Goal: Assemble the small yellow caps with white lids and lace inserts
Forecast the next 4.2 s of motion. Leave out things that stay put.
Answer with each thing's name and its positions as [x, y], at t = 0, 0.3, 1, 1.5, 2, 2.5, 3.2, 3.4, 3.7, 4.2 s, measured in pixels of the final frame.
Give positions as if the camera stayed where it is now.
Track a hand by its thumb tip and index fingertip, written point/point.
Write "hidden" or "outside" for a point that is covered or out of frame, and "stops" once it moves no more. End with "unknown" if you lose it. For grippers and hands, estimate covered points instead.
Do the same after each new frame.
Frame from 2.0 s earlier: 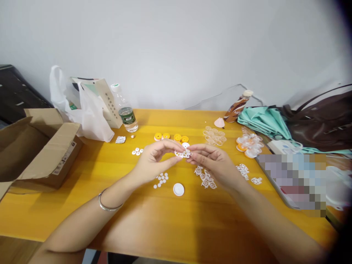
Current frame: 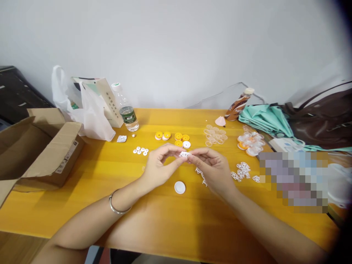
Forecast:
white patterned cutout insert: [185, 155] [177, 147] [178, 164] [179, 164] [178, 162] [180, 157] [179, 158] [183, 162] [198, 161] [195, 168]
second white patterned cutout insert: [184, 155] [176, 147] [177, 164] [179, 164] [178, 162] [179, 157] [178, 158] hidden hidden hidden
round yellow base with white lid: [180, 187] [180, 187] [182, 171] [181, 167] [180, 165] [180, 160] [179, 162] [183, 165] [198, 163] [195, 170]
left hand: [186, 159]/[185, 153] [178, 149]/[177, 144] [178, 166]/[182, 165] [178, 166]/[182, 166] [178, 163]/[178, 164] [181, 166]/[182, 148] [180, 167]/[180, 153] [183, 172]/[186, 152] [198, 153]/[199, 145] [214, 143]/[211, 141]
right hand: [189, 158]/[190, 155] [180, 173]/[181, 165] [179, 177]/[181, 170] [177, 175]/[177, 165] [175, 172]/[173, 162] [178, 168]/[178, 154] [178, 171]/[177, 160] [184, 171]/[181, 160] [200, 166]/[197, 157] [196, 175]/[192, 162]

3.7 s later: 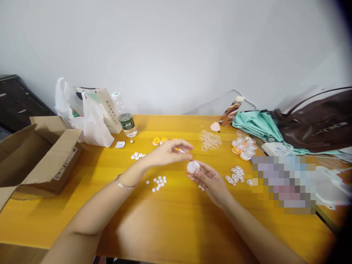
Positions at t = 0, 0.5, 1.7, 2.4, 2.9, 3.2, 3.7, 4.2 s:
white patterned cutout insert: [193, 166] [190, 172] [182, 179] stops
round yellow base with white lid: [193, 168] [190, 174] [183, 181] [183, 182] [181, 190] [181, 189] [181, 188] [181, 191]
left hand: [192, 158]/[194, 151] [209, 148]/[206, 146] [177, 181]/[178, 173] [181, 182]/[179, 176] [180, 180]/[185, 172] [180, 178]/[183, 172] [180, 182]/[180, 175] [179, 179]/[186, 165]
right hand: [195, 171]/[192, 162] [190, 179]/[188, 167] [180, 189]/[177, 176] [180, 189]/[178, 179] [181, 190]/[179, 190] [182, 189]/[178, 190] [179, 192]/[177, 187] [184, 190]/[180, 191]

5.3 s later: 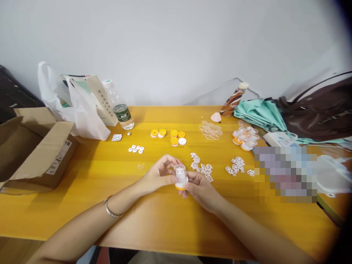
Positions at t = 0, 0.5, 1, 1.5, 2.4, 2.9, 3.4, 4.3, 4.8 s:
white patterned cutout insert: [180, 175] [181, 173] [181, 173] [182, 174] [182, 174] [181, 174] [178, 168] [179, 171] [180, 166]
round yellow base with white lid: [181, 186] [181, 185] [182, 186] [182, 185] [183, 185] [182, 186] [181, 180] [182, 181] [179, 176]
left hand: [176, 177]/[178, 166] [176, 169]/[185, 165] [178, 178]/[180, 165] [176, 170]/[185, 168] [182, 182]/[187, 171] [182, 176]/[187, 174] [180, 178]/[186, 172] [180, 181]/[187, 174] [177, 172]/[181, 158]
right hand: [184, 186]/[177, 182] [185, 183]/[178, 181] [185, 184]/[179, 183] [185, 183]/[178, 182] [186, 185]/[182, 186] [186, 182]/[182, 189] [188, 173]/[179, 183] [190, 175]/[178, 184] [183, 174]/[175, 177]

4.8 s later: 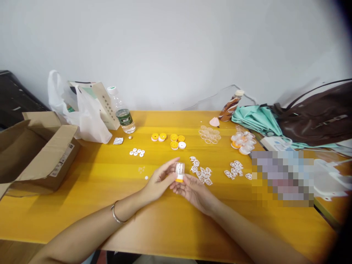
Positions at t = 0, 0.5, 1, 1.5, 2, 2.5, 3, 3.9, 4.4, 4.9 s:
white patterned cutout insert: [180, 169] [191, 164] hidden hidden hidden hidden hidden hidden hidden hidden
round yellow base with white lid: [179, 179] [188, 169] [235, 150] [244, 149] hidden hidden hidden hidden hidden hidden
clear plastic dome: [180, 169] [191, 164] [233, 147] [243, 146] hidden hidden hidden hidden hidden hidden
small white disc with center hole: hidden hidden hidden hidden hidden [132, 150] [160, 159] [174, 173] [174, 173] hidden
round yellow cap: [155, 136] [155, 136] [155, 136] [155, 136] [155, 136] [155, 136] [155, 136] [155, 136] [167, 149] [175, 172]
left hand: [177, 175]/[181, 161] [181, 189]/[178, 162] [191, 246]/[206, 212] [191, 246]/[205, 212] [188, 226]/[198, 205] [131, 153]/[132, 151] [159, 158]/[160, 159] [156, 139]/[156, 131] [168, 153]/[170, 144] [178, 179]/[181, 167]
right hand: [183, 176]/[175, 179] [187, 170]/[186, 165] [228, 148]/[233, 146] [236, 150]/[246, 146] [192, 161]/[192, 162] [194, 161]/[193, 162] [193, 162]/[191, 163] stops

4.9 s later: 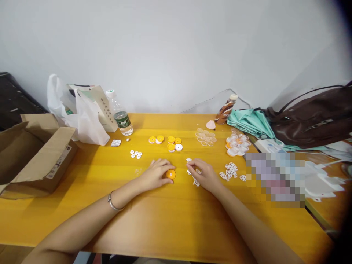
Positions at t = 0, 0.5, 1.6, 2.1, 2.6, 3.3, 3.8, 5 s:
left hand: [174, 181]/[177, 169] [140, 165]/[143, 164] [136, 165]/[136, 168] [169, 170]/[173, 170] [171, 171]/[172, 174] [163, 179]/[171, 174] stops
right hand: [189, 166]/[187, 167] [173, 184]/[168, 177] [175, 188]/[169, 180] [175, 188]/[169, 181] [175, 188]/[168, 181] [177, 187]/[168, 180] [179, 186]/[172, 179] [179, 183]/[170, 172]

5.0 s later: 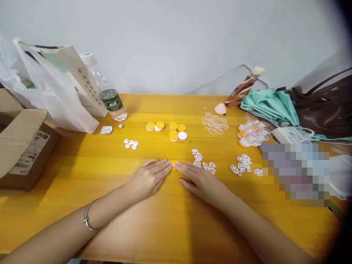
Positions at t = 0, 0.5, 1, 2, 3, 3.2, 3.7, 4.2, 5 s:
round yellow cap: [174, 166] [174, 165] [174, 165] [174, 166] [173, 170] [173, 172] [174, 176] [173, 176] [174, 172]
tiny white round button: [139, 174] [139, 174] [139, 174] [139, 174] hidden hidden hidden hidden [171, 174]
left hand: [164, 175]/[174, 167] [165, 175]/[174, 167] [165, 176]/[174, 168] [145, 162]/[150, 164] [138, 173]/[140, 177] [147, 173]/[149, 177] [169, 178]/[166, 178] [169, 180]/[167, 180] [148, 173]/[150, 170]
right hand: [183, 179]/[173, 166] [182, 179]/[173, 167] [181, 178]/[173, 167] [183, 174]/[177, 169] [176, 175]/[171, 163] [174, 179]/[171, 166] [176, 180]/[170, 170] [174, 181]/[170, 171] [177, 178]/[171, 170]

